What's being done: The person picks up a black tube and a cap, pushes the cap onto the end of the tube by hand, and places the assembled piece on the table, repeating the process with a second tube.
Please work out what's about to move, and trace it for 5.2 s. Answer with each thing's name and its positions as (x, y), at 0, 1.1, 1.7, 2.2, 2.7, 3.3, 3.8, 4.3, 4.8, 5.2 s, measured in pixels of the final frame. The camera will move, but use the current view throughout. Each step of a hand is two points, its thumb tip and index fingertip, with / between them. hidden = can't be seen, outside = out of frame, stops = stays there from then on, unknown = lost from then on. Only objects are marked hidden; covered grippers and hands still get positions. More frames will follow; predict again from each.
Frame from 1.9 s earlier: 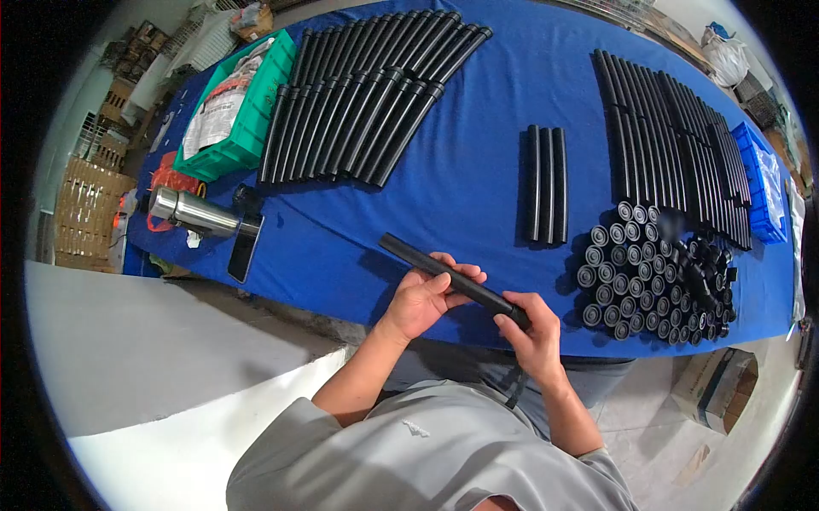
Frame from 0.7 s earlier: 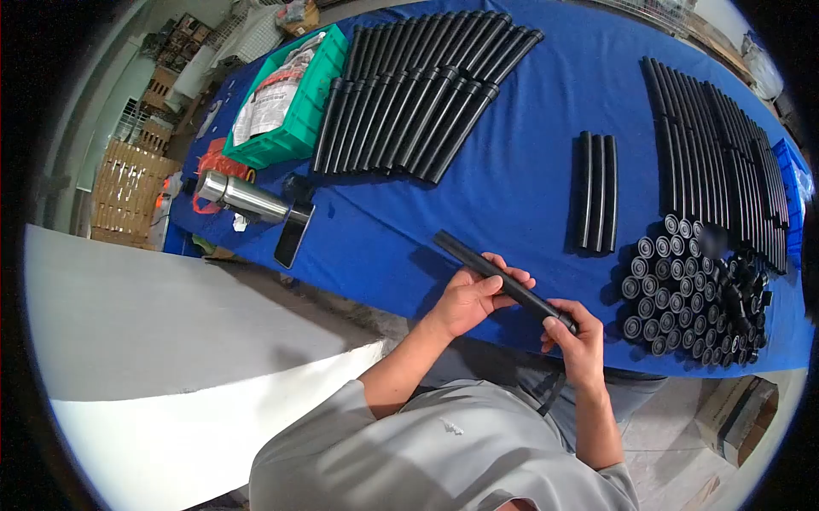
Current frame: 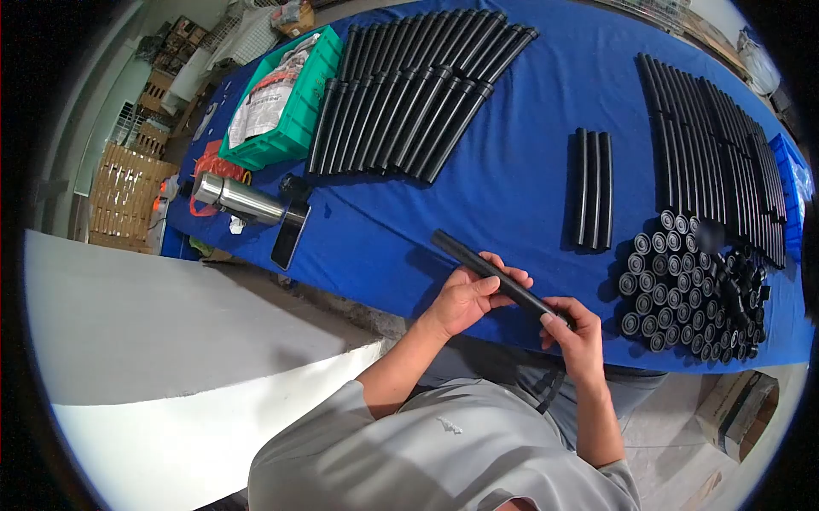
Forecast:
black tube with end cap: (504, 281) (501, 281) (504, 280) (507, 285) (508, 288) (371, 25) (361, 33) (359, 38) (354, 36) (354, 51)
left hand: (494, 279)/(500, 263) (492, 275)/(496, 260) (484, 270)/(492, 255) (485, 285)/(501, 255) (478, 287)/(496, 269) (365, 47)/(352, 42) (358, 49)/(352, 51) (359, 53)/(347, 50) (362, 49)/(341, 48) (492, 68)/(488, 49)
right hand: (541, 324)/(550, 303) (539, 323)/(547, 297) (546, 312)/(553, 295) (548, 315)/(552, 300) (547, 317)/(557, 292) (549, 317)/(561, 290) (550, 321)/(557, 302) (551, 320)/(558, 303) (549, 320)/(556, 302) (547, 313)/(555, 294)

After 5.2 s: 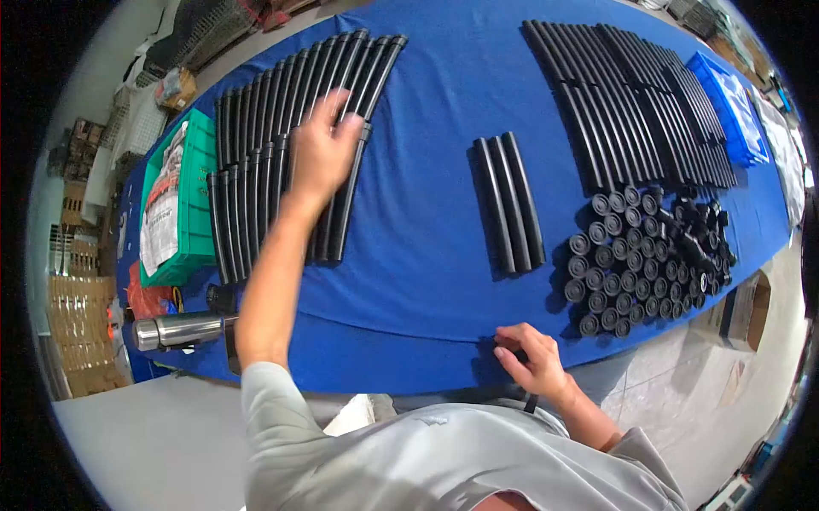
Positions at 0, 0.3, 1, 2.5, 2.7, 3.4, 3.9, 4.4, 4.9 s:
black plastic tube: (496, 204) (496, 204) (444, 209) (446, 210) (445, 208) (399, 286) (445, 370) (457, 368) (442, 367)
left hand: (356, 117)/(346, 94) (501, 237)/(497, 190) (462, 208)/(431, 181) (461, 208)/(433, 185) (462, 206)/(435, 182) (399, 275)/(396, 266) (441, 371)/(426, 355) (446, 378)/(453, 357) (413, 362)/(425, 360)
right hand: (499, 352)/(501, 332) (503, 356)/(504, 338) (572, 308)/(582, 277) (583, 339)/(581, 314) (570, 315)/(568, 293) (508, 391)/(507, 368) (486, 391)/(477, 364) (489, 397)/(485, 359) (491, 398)/(482, 363)

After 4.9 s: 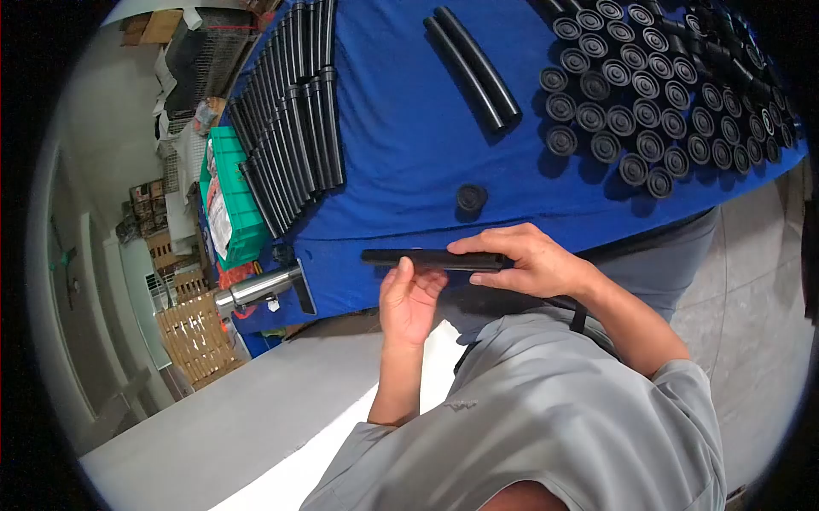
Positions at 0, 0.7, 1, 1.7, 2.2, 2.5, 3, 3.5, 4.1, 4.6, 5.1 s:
black plastic tube: (433, 259) (453, 268) (457, 265) (462, 257) (395, 264) (443, 258) (449, 257) (453, 259) (450, 260) (427, 259) (438, 264)
left hand: (399, 258)/(417, 255) (453, 283)/(451, 259) (445, 274)/(450, 253) (450, 281)/(449, 260) (378, 276)/(389, 246) (407, 260)/(434, 262) (451, 268)/(438, 242) (459, 272)/(452, 241) (448, 273)/(443, 245) (394, 258)/(405, 252) (430, 265)/(448, 246)
right hand: (474, 289)/(455, 246) (479, 283)/(462, 253) (478, 280)/(466, 252) (477, 268)/(469, 247) (474, 298)/(457, 246) (479, 278)/(462, 243) (474, 279)/(471, 245) (476, 269)/(467, 243) (473, 278)/(464, 241) stops

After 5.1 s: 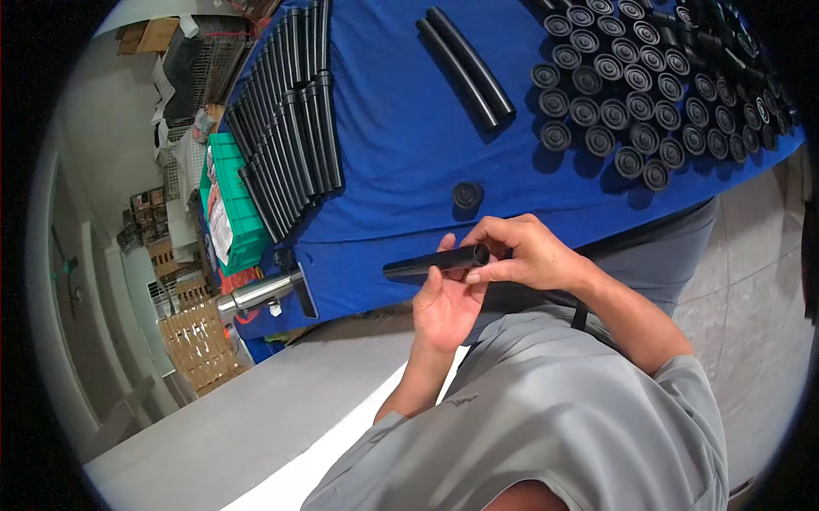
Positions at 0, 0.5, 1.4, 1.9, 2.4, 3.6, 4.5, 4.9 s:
black plastic tube: (436, 263) (368, 227) (369, 207) (370, 209) (403, 229) (403, 237) stops
round black end cap: (467, 195) (464, 187) (447, 180) (447, 184) (488, 210) (488, 218) (492, 227) (483, 240)
left hand: (428, 264)/(446, 245) (378, 222)/(385, 210) (401, 196)/(390, 187) (405, 196)/(396, 184) (385, 236)/(386, 218) (395, 241)/(388, 226) (400, 243)/(395, 223) (401, 242)/(396, 221)
right hand: (472, 280)/(467, 245) (469, 213)/(443, 182) (438, 201)/(433, 176) (437, 202)/(430, 177) (465, 233)/(467, 205) (462, 239)/(463, 216) (468, 246)/(468, 223) (461, 257)/(457, 227)

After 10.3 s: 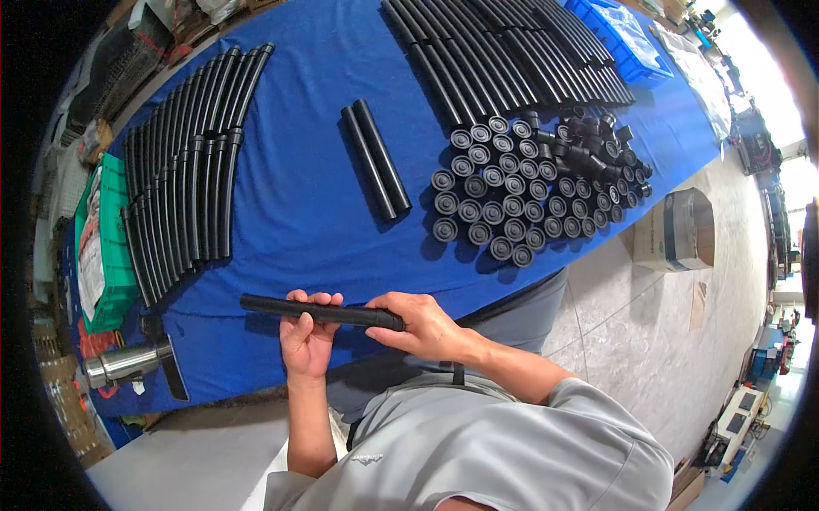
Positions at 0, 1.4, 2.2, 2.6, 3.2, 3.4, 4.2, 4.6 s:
round black end cap: (393, 321) (393, 319) (393, 314) (394, 314) (393, 316) (393, 319) (394, 317) (387, 305)

